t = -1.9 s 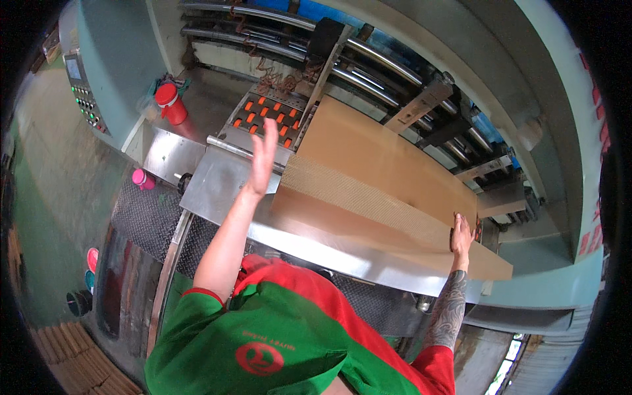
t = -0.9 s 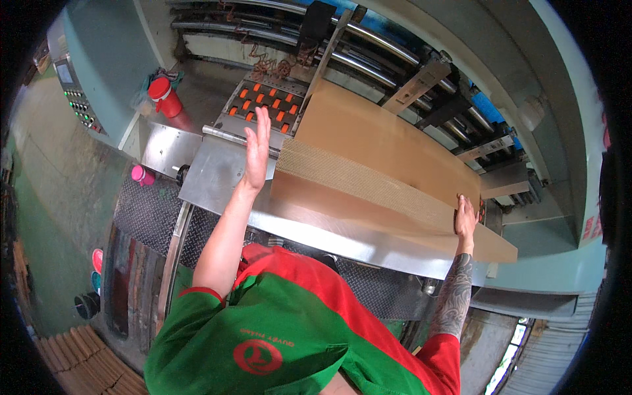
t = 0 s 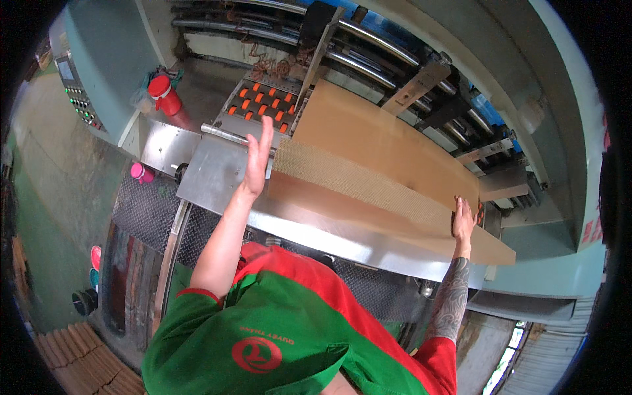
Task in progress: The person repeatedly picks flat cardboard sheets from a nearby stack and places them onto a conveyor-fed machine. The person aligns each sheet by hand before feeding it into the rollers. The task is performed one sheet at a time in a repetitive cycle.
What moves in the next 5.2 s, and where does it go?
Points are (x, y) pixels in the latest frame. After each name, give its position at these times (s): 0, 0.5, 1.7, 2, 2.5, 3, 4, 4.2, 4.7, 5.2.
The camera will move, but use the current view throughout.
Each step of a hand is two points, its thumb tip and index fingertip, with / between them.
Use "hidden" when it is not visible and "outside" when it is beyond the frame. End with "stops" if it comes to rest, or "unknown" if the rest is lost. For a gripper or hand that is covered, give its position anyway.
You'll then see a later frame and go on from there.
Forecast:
bundle of brown cardboard sheets: (378, 197) (379, 197) (381, 204) (383, 204) (403, 211) (419, 213) (442, 222) stops
right hand: (458, 200)/(458, 197) (459, 201)/(459, 198) (462, 202)/(459, 201) (464, 203)/(463, 201) (412, 223)/(430, 193) (410, 217)/(423, 194) (419, 179)/(417, 180) (413, 172)/(410, 171) (413, 180)/(413, 184) (411, 180)/(409, 178)

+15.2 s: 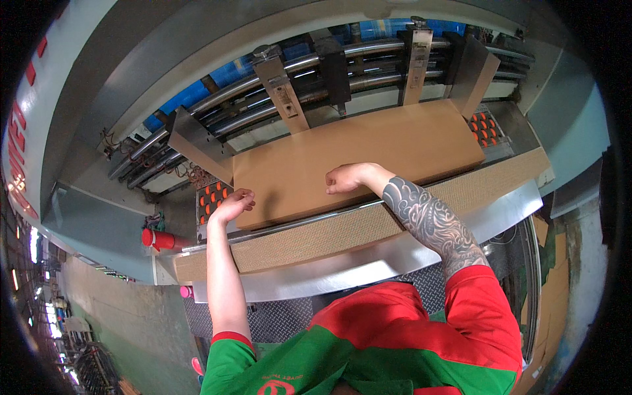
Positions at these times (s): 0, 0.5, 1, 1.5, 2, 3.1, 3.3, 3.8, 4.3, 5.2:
bundle of brown cardboard sheets: (360, 226) (360, 226) (360, 226) (349, 230) (350, 229) (323, 236) (323, 236) (338, 232) (348, 229) (326, 233)
left hand: (254, 194)/(251, 195) (253, 195)/(251, 194) (277, 228)/(267, 198) (300, 235)/(288, 225) (225, 246)/(221, 221) (186, 259)/(192, 248) (185, 259)/(192, 247) (215, 277)/(217, 261) (237, 270)/(232, 256) (157, 288)/(160, 266)
right hand: (328, 194)/(332, 187) (330, 193)/(334, 185) (328, 190)/(334, 184) (336, 178)/(340, 164) (330, 206)/(338, 194) (253, 267)/(250, 225) (243, 271)/(243, 232) (244, 269)/(245, 232) (246, 268)/(246, 228) (510, 230)/(510, 222)

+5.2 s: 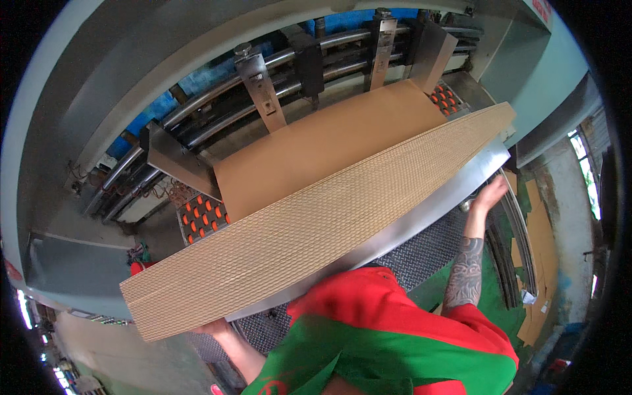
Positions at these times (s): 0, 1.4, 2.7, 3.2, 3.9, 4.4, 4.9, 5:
bundle of brown cardboard sheets: (336, 215) (353, 197) (341, 159) (339, 157) (328, 149) (332, 149) (326, 153) (327, 153)
left hand: (179, 321)/(172, 295) (223, 289)/(227, 288) (237, 249)/(250, 248) (236, 251)/(246, 251) (225, 228)/(236, 223) (220, 236)/(232, 225) (224, 237)/(230, 226) (226, 235)/(231, 225)
right hand: (496, 174)/(493, 169) (432, 197)/(419, 204) (407, 160)/(393, 176) (404, 159)/(394, 170) (386, 149)/(383, 155) (389, 150)/(389, 154) (414, 154)/(402, 153) (414, 153)/(401, 152)

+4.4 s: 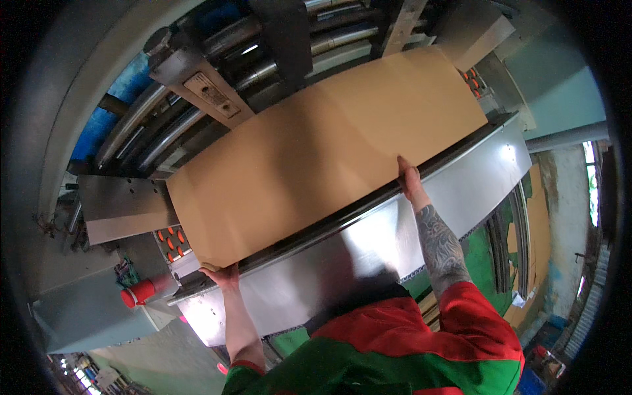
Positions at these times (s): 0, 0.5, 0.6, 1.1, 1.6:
left hand: (198, 270)/(210, 250) (203, 265)/(208, 249) (204, 263)/(209, 248) (199, 271)/(208, 250) (208, 255)/(218, 246)
right hand: (401, 156)/(398, 155) (431, 161)/(413, 153) (431, 161)/(413, 152) (425, 148)/(408, 146) (414, 146)/(405, 145)

